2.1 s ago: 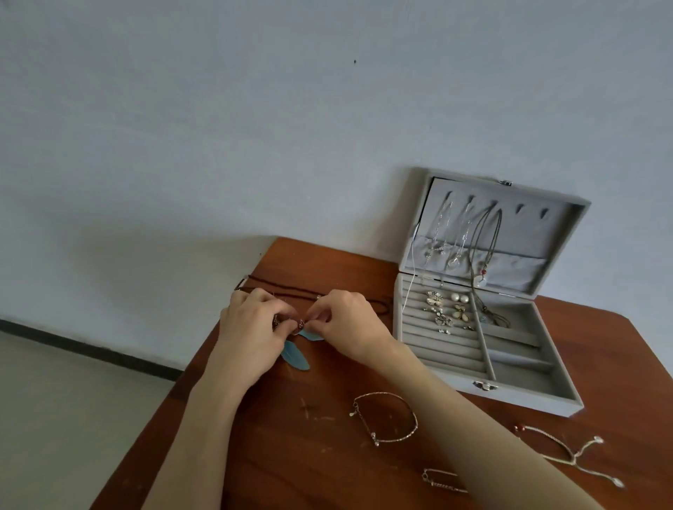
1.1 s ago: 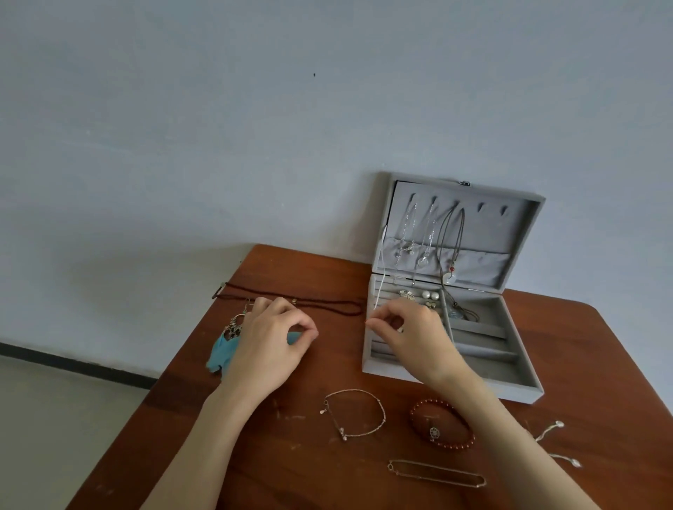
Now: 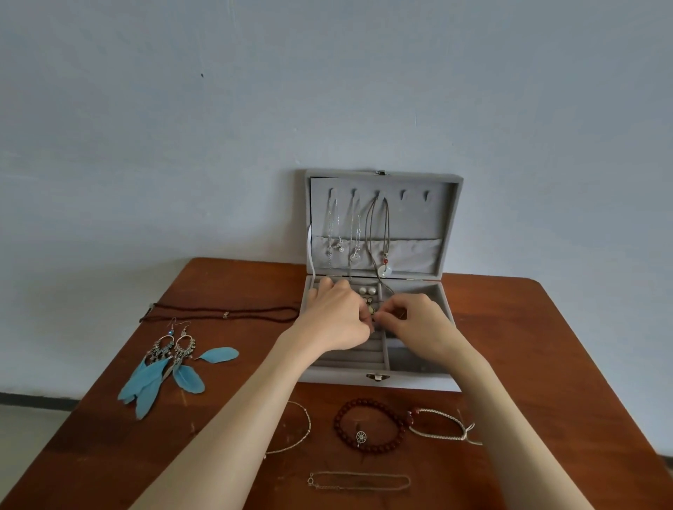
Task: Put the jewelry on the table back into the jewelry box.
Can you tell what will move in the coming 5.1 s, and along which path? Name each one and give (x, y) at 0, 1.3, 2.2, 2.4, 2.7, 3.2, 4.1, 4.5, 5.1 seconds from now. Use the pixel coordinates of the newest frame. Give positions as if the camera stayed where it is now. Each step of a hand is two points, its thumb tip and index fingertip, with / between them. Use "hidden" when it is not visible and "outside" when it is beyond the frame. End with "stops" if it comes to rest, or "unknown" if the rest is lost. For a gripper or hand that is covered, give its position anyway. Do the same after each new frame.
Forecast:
small stud earring: (374, 318) (375, 326) (369, 326) (373, 324) (374, 323) (374, 330) (374, 327) (373, 329) (369, 332)
small stud earring: hidden (329, 300) (330, 310) (336, 316) (342, 323) (361, 329) (366, 326) (366, 328) (365, 332)
left hand: (374, 320)/(375, 325) (324, 301)/(332, 295) (330, 309)/(337, 307) (336, 315)/(343, 312) (344, 319)/(350, 313) (346, 332)/(368, 312) (348, 332)/(374, 311) (330, 336)/(356, 299) (278, 401)/(269, 386)
right hand: (374, 311)/(375, 321) (385, 318)/(381, 318) (375, 320)/(381, 331) (369, 314)/(382, 322) (372, 317)/(385, 336) (370, 319)/(391, 336) (390, 320)/(369, 318) (390, 333)/(370, 324) (301, 403)/(311, 387)

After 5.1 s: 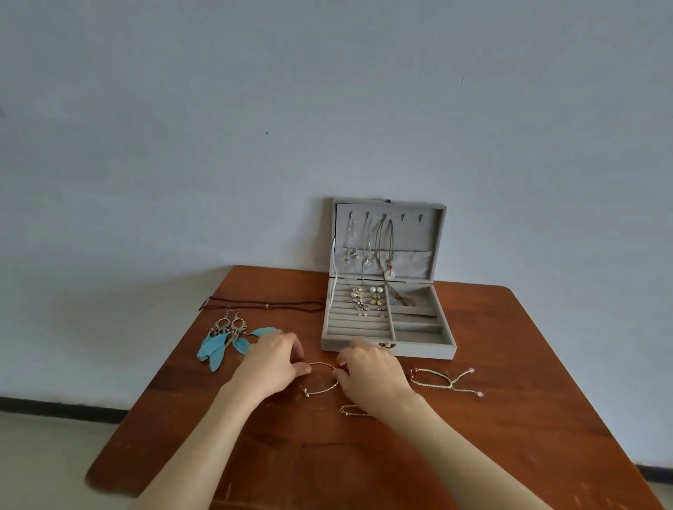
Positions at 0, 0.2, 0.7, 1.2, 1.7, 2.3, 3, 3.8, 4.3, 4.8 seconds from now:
thin silver bangle: (319, 379) (320, 380) (349, 347) (413, 300) stops
red bead bracelet: (381, 380) (381, 380) (381, 380) (381, 380) (381, 380) (381, 380) (381, 380) (381, 380) (378, 369) (412, 305)
left hand: (313, 363)/(305, 354) (312, 361)/(308, 361) (340, 321)/(343, 327) (389, 292)/(393, 290) (399, 288)/(401, 286) (401, 302)/(394, 294) (399, 299)/(395, 292) (386, 325)/(393, 319) (375, 378)/(373, 359) (394, 296)/(395, 292)
right hand: (331, 362)/(337, 355) (333, 363)/(337, 354) (359, 351)/(358, 359) (429, 301)/(429, 306) (428, 289)/(427, 294) (424, 298)/(420, 300) (423, 303)/(423, 302) (406, 343)/(402, 339) (388, 349)/(385, 349) (431, 304)/(430, 302)

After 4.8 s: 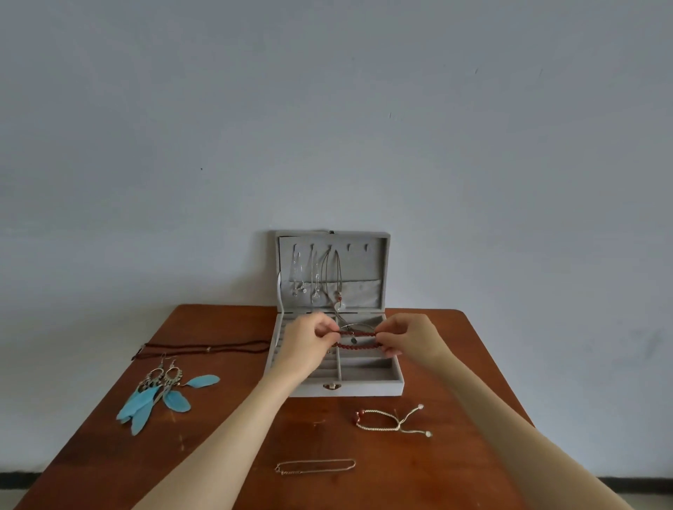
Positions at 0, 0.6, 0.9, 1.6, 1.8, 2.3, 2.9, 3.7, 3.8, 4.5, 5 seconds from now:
white cord bracelet with red bead: (384, 421) (384, 421) (384, 421) (397, 427) (387, 418) (369, 370) (369, 368) (365, 374) stops
thin chain bracelet: (316, 466) (316, 466) (316, 466) (316, 466) (316, 466) (316, 466) (316, 466) (316, 466) (316, 466) (323, 466) (344, 453)
left hand: (339, 331)/(340, 327) (349, 334)/(355, 325) (352, 338)/(356, 329) (382, 417)/(379, 417) (381, 397)/(380, 404) (357, 351)/(363, 351) (349, 356)/(355, 356) (329, 446)/(326, 441) (323, 446)/(319, 446) (331, 423)/(330, 437) (363, 413)/(369, 413)
right hand: (377, 337)/(376, 335) (382, 336)/(376, 338) (379, 336)/(374, 331) (381, 424)/(376, 412) (385, 413)/(383, 418) (380, 356)/(380, 356) (380, 359)/(377, 361) (366, 416)/(363, 409) (350, 436)/(347, 431) (335, 446)/(335, 446) (349, 446)/(345, 448)

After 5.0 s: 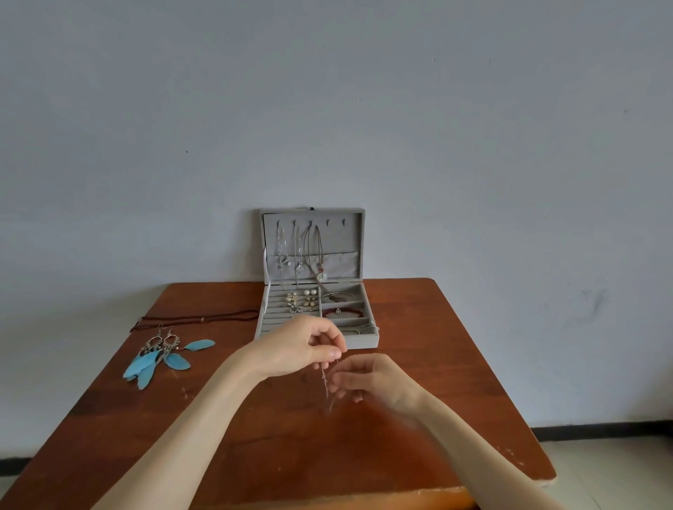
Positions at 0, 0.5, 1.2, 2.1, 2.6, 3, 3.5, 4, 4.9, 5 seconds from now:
thin chain bracelet: (326, 385) (397, 314) (432, 296) stops
blue feather earring: (143, 360) (143, 360) (143, 360) (143, 360) (143, 360) (143, 360) (139, 361) (139, 360) (188, 333) (233, 323)
blue feather earring: (176, 351) (176, 351) (176, 351) (176, 351) (176, 351) (176, 351) (175, 354) (171, 378) (235, 339) (277, 332)
left hand: (341, 353)/(346, 352) (382, 305)/(389, 303) (426, 283)/(429, 286) (306, 298)/(323, 291) (150, 338)/(148, 322) (162, 327)/(158, 325) (138, 324)/(142, 325) (142, 327)/(146, 329) (208, 293)/(209, 294) (248, 289)/(249, 288)
right hand: (330, 382)/(327, 383) (415, 327)/(417, 334) (444, 300)/(443, 310) (351, 309)/(351, 314) (202, 365)/(209, 347) (181, 320)/(186, 323) (171, 334)/(163, 332) (165, 357)/(172, 355) (240, 304)/(244, 303) (275, 297)/(278, 298)

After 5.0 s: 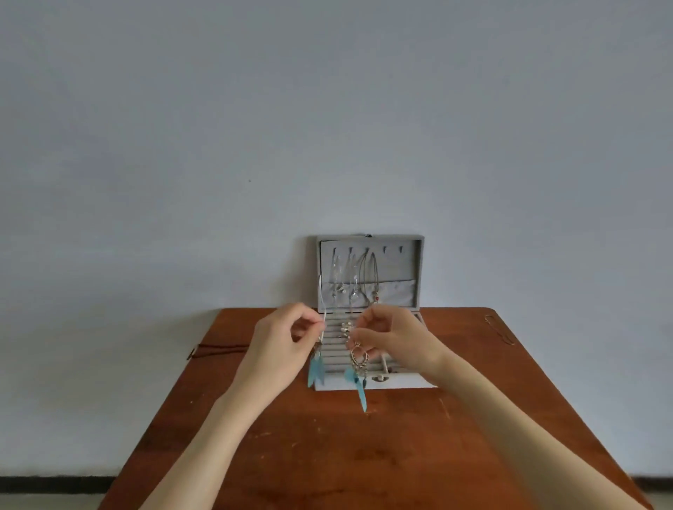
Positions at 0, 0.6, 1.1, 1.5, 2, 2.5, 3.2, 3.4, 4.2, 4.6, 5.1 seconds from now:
blue feather earring: (317, 364) (517, 427) (504, 397) (498, 384) (507, 383) stops
blue feather earring: (359, 374) (575, 441) (536, 403) (533, 389) stops
long dark red bead necklace: (221, 350) (221, 350) (221, 350) (221, 350) (221, 350) (221, 350) (274, 349) (277, 352) (397, 344) (498, 427) (524, 454)
left hand: (322, 324)/(323, 323) (521, 369)/(522, 372) (512, 354)/(513, 358) (505, 337)/(500, 344) (444, 323)/(451, 318) (270, 342)/(280, 334) (272, 347)/(271, 345) (275, 350)/(278, 347) (323, 337)/(327, 335) (418, 384)/(426, 379) (436, 413)/(449, 417)
right hand: (349, 333)/(353, 334) (538, 375)/(542, 383) (523, 360)/(525, 366) (516, 351)/(520, 356) (465, 335)/(459, 334) (323, 333)/(318, 330) (302, 350)/(302, 345) (300, 353)/(300, 344) (453, 332)/(450, 333) (580, 425)/(579, 431) (628, 472)/(628, 478)

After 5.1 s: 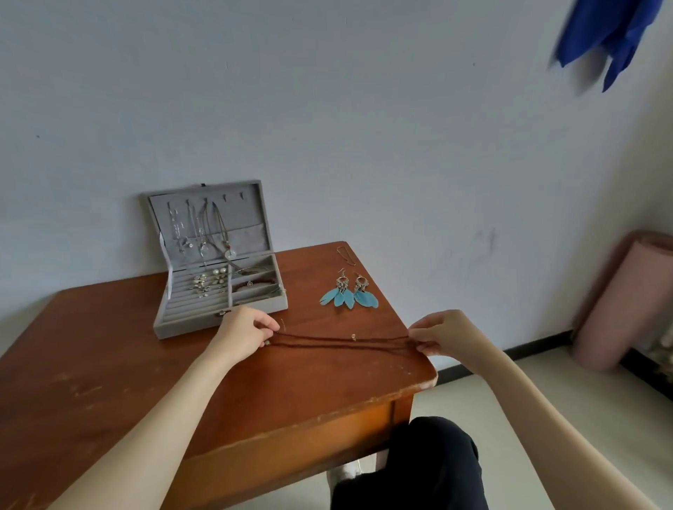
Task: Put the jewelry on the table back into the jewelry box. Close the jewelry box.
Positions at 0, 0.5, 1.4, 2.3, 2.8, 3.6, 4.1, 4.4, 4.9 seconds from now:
gray jewelry box with hinged lid: (217, 261) (217, 261) (217, 261) (213, 257) (218, 283) (222, 286) stops
left hand: (270, 330)/(280, 329) (268, 329)/(278, 330) (164, 235)/(150, 215) (142, 207)/(148, 215) (148, 287)/(148, 291) (213, 292)/(208, 278) (215, 294)/(213, 280) (208, 289)/(215, 280) (211, 291)/(215, 279)
right hand: (407, 332)/(407, 336) (403, 328)/(404, 330) (271, 219)/(280, 209) (257, 192)/(265, 201) (274, 261)/(278, 285) (277, 282)/(279, 288) (296, 280)/(285, 293) (281, 277)/(282, 292) (276, 281)/(280, 298)

